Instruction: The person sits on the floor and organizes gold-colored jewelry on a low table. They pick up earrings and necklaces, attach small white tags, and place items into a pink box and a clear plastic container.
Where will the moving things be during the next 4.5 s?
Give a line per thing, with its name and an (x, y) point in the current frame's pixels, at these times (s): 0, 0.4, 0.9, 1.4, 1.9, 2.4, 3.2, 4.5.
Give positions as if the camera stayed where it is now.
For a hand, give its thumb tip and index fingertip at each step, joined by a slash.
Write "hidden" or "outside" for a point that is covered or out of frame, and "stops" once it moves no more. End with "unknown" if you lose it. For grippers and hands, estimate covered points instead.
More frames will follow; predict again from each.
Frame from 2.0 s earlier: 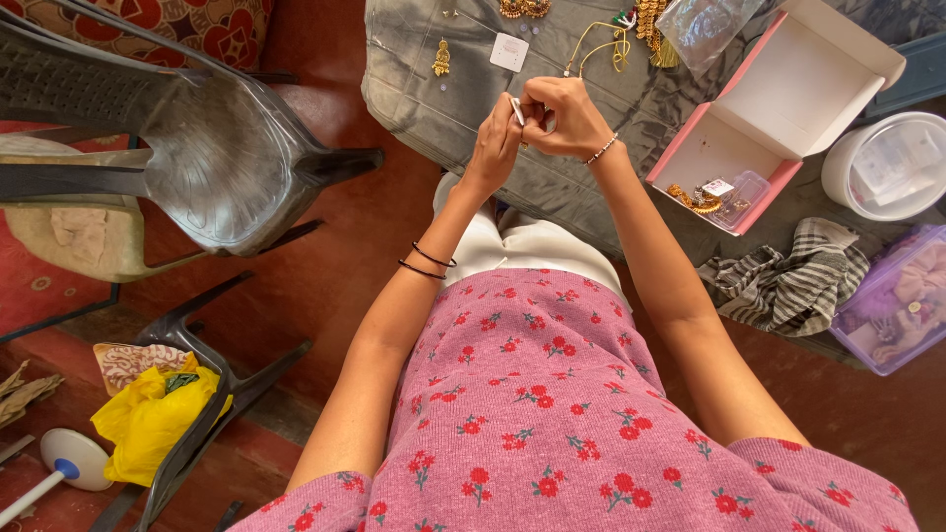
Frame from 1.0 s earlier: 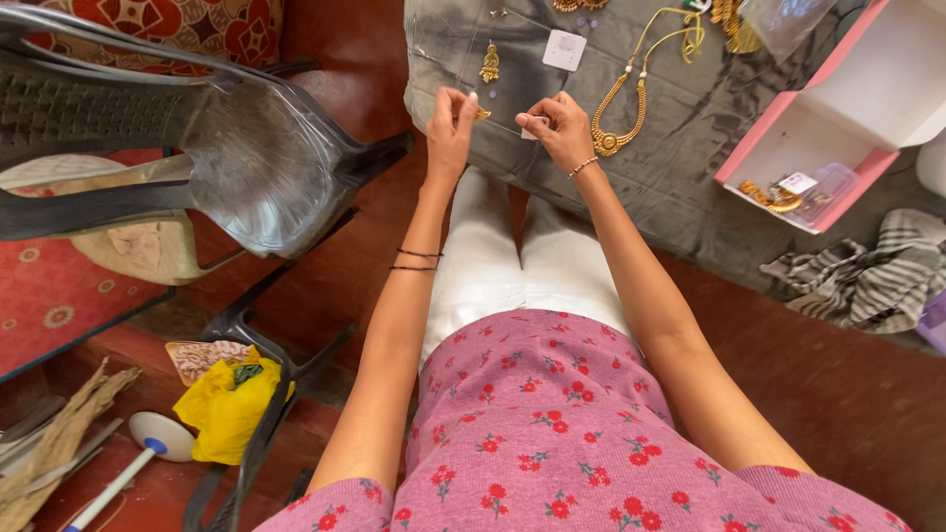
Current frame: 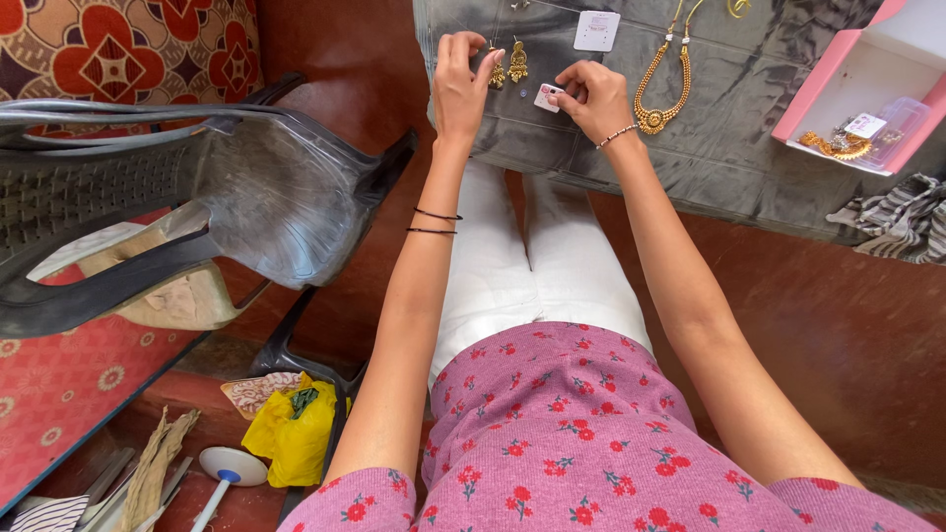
gold dangling earring: (517, 62) (517, 62) (517, 62) (517, 62) (517, 62) (517, 62) (570, 61) (576, 68)
gold dangling earring: (497, 71) (507, 68) (507, 68) (507, 68) (507, 68) (507, 68) (520, 68) (553, 70)
small white earring card: (548, 98) (562, 95) hidden hidden hidden (581, 92) hidden (600, 85)
left hand: (497, 46)/(478, 39) (499, 128)/(511, 121) (514, 106)/(516, 93) (507, 123)/(507, 115) (511, 128)/(512, 121) (541, 105)/(529, 92) (522, 48)/(516, 41) (519, 106)/(512, 96)
right hand: (554, 94)/(565, 78) (524, 131)/(514, 121) (530, 105)/(532, 99) (527, 96)/(532, 93) (547, 93)/(548, 86) (580, 91)/(587, 83) (544, 43)/(550, 31) (586, 102)/(592, 97)

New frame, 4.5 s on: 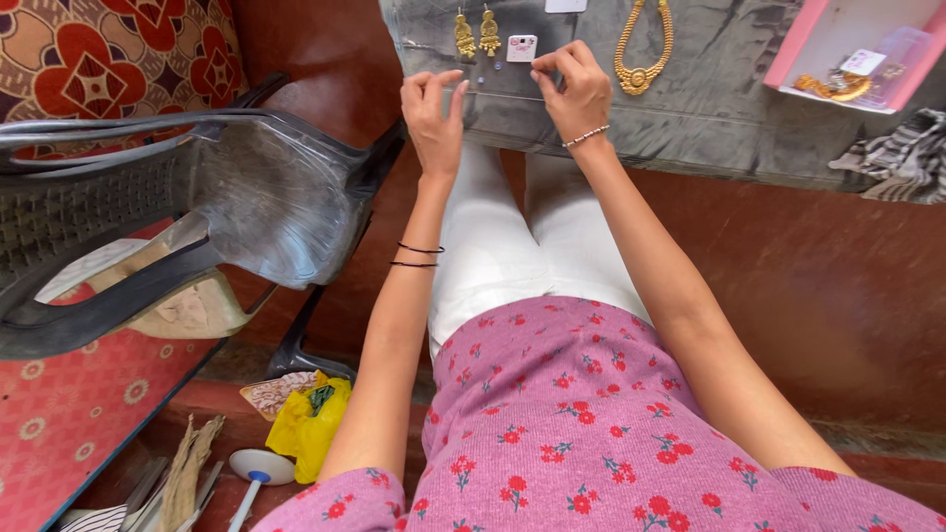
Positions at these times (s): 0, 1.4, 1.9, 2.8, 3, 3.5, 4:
small white earring card: (862, 62) (888, 18) outside outside outside outside outside
left hand: (465, 85)/(455, 75) (843, 19)/(826, 20) outside outside outside outside outside
right hand: (536, 72)/(540, 66) (855, 44)/(862, 29) outside outside outside outside outside

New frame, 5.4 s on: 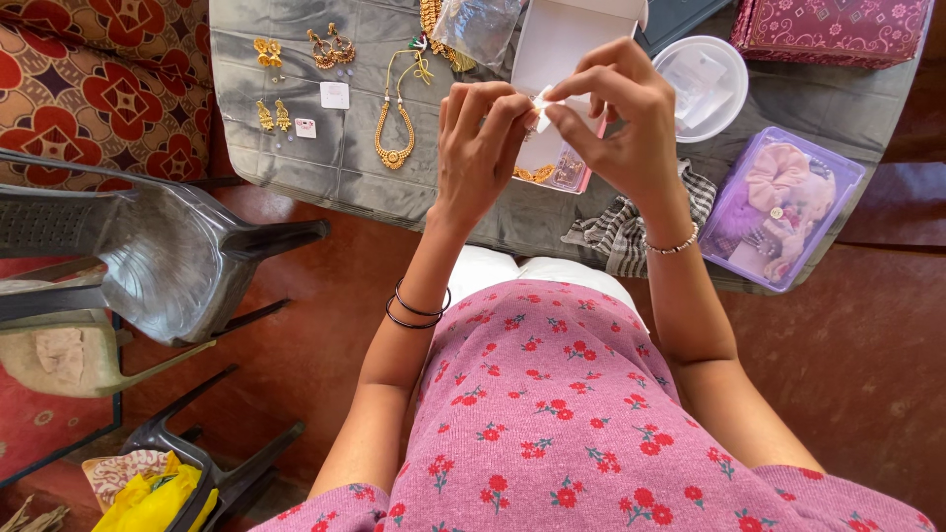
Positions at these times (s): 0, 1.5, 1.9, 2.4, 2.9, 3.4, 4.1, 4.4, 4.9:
small white earring card: (542, 106) (526, 96) (526, 89) (520, 103) (519, 105) (529, 104) (534, 102) (540, 96) (530, 99)
silver hoop jhumka earring: hidden (513, 120) (525, 137) (513, 127) (510, 133) hidden hidden hidden (478, 132)
silver hoop jhumka earring: hidden hidden (536, 115) (542, 126) (536, 139) hidden hidden hidden hidden
left hand: (532, 113)/(525, 105) (501, 90)/(511, 95) (518, 114)/(514, 112) (507, 122)/(495, 110) (502, 120)/(489, 108) (506, 128)/(480, 127) (504, 123)/(475, 136) (511, 115)/(477, 135) (508, 113)/(480, 112)
right hand: (553, 107)/(557, 93) (539, 90)/(546, 81) (541, 77)/(548, 73) (550, 112)/(544, 99) (542, 122)/(548, 115) (536, 120)/(538, 114) (530, 115)/(535, 107) (535, 114)/(541, 103) (527, 115)/(535, 104)

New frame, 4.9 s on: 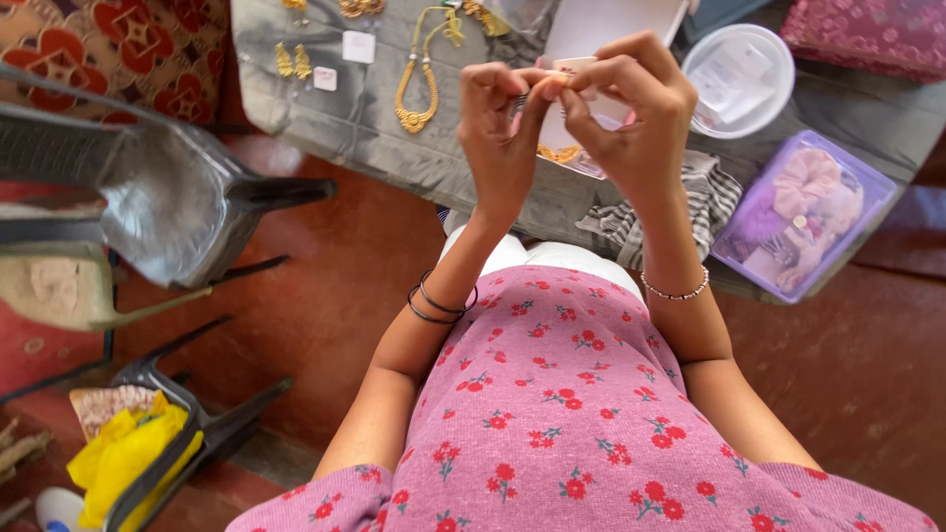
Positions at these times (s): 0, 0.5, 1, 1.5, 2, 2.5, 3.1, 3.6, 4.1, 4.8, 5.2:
small white earring card: (573, 72) (467, 87) (462, 100) (439, 113) (430, 120) (510, 55) (557, 58) (545, 75) (517, 82) (510, 70) (492, 35)
silver hoop jhumka earring: (520, 102) (442, 136) (391, 142) (402, 138) (401, 132) stops
silver hoop jhumka earring: hidden (412, 116) (388, 111) (332, 106) (375, 98) (473, 79) (510, 44) hidden hidden (461, 50) (468, 43)
left hand: (547, 86)/(518, 81) (428, 124)/(423, 114) (385, 124)/(381, 120) (394, 120)/(391, 110) (416, 106)/(435, 92) (503, 68)/(503, 48) (532, 66)/(509, 33) (533, 70)/(531, 56) (508, 60)/(504, 55) (524, 107)/(511, 30) (491, 53)/(481, 4)
right hand: (567, 90)/(579, 79) (465, 97)/(467, 88) (462, 105)/(462, 98) (436, 116)/(444, 104) (436, 120)/(437, 103) (524, 67)/(533, 55) (561, 46)/(569, 39) (555, 56)/(555, 50) (526, 64)/(530, 57) (519, 60)/(524, 53) (513, 55)/(518, 47)

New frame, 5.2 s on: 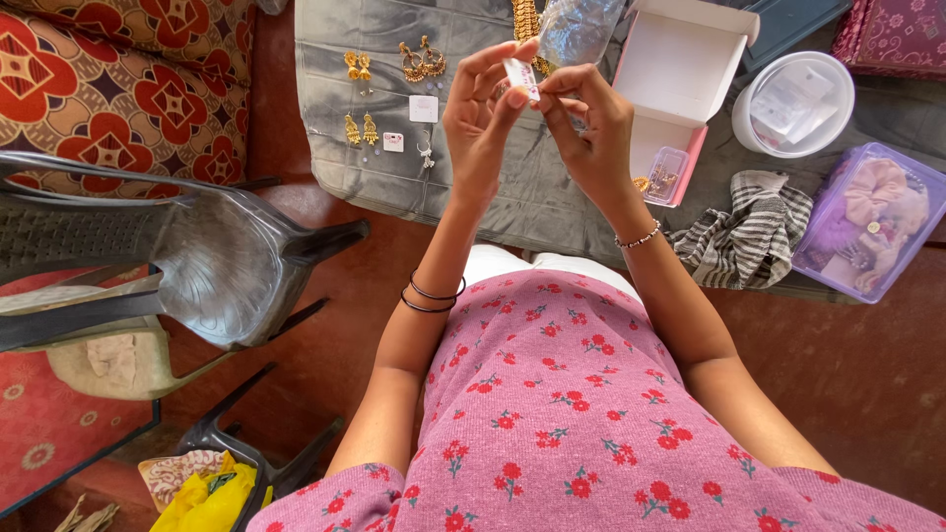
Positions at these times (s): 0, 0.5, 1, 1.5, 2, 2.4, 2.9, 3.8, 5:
small white earring card: (393, 142) (393, 142) (393, 142) (393, 142) (393, 142) (393, 142) (393, 142) (385, 125) (386, 104)
small white earring card: (520, 78) (524, 79) (543, 155) (535, 180) (535, 180) (524, 184) (518, 177) (406, 166) (391, 133)
silver hoop jhumka earring: (529, 109) (523, 95) (516, 119) (408, 164) (404, 155) (398, 156) (398, 156) hidden (406, 151)
left hand: (522, 96)/(509, 52) (505, 94)/(507, 78) (547, 163)/(535, 132) (399, 194)/(395, 185) (396, 195)/(394, 188) (393, 187)/(392, 181) (377, 173)/(372, 163) (393, 118)/(385, 111) (407, 183)/(395, 169)
right hand: (542, 95)/(547, 88) (534, 100)/(540, 92) (557, 127)/(558, 125) (447, 171)/(450, 168) (445, 154)/(448, 151) (536, 189)/(541, 170) (538, 173)/(535, 168) (434, 169)/(427, 163) (452, 169)/(453, 157)

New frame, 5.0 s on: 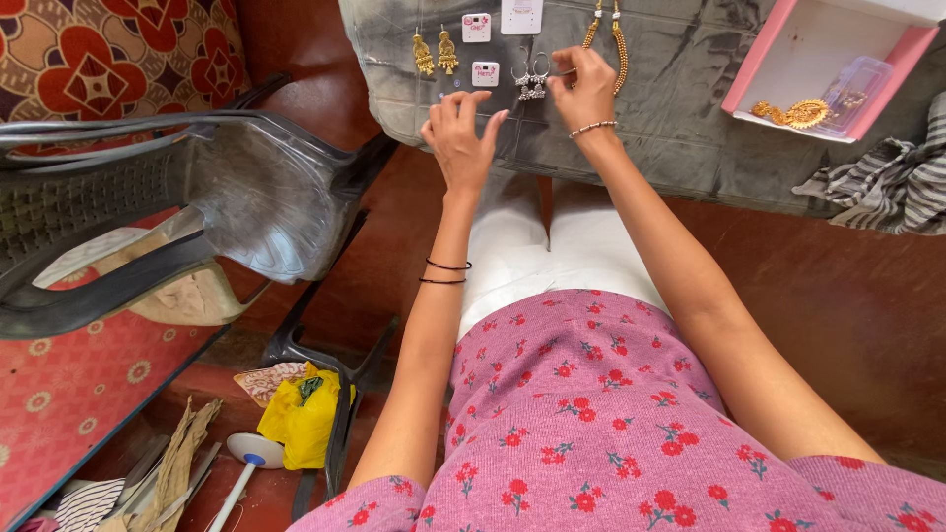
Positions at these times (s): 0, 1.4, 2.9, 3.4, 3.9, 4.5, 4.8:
silver hoop jhumka earring: (538, 84) (653, 31) stops
large round gold earrings: (792, 114) (792, 114) outside outside outside outside outside
left hand: (504, 111)/(486, 93) (730, 89)/(750, 69) (797, 7)/outside (788, 3)/outside outside outside outside
right hand: (553, 74)/(557, 56) (781, 85)/(803, 84) outside outside outside outside outside

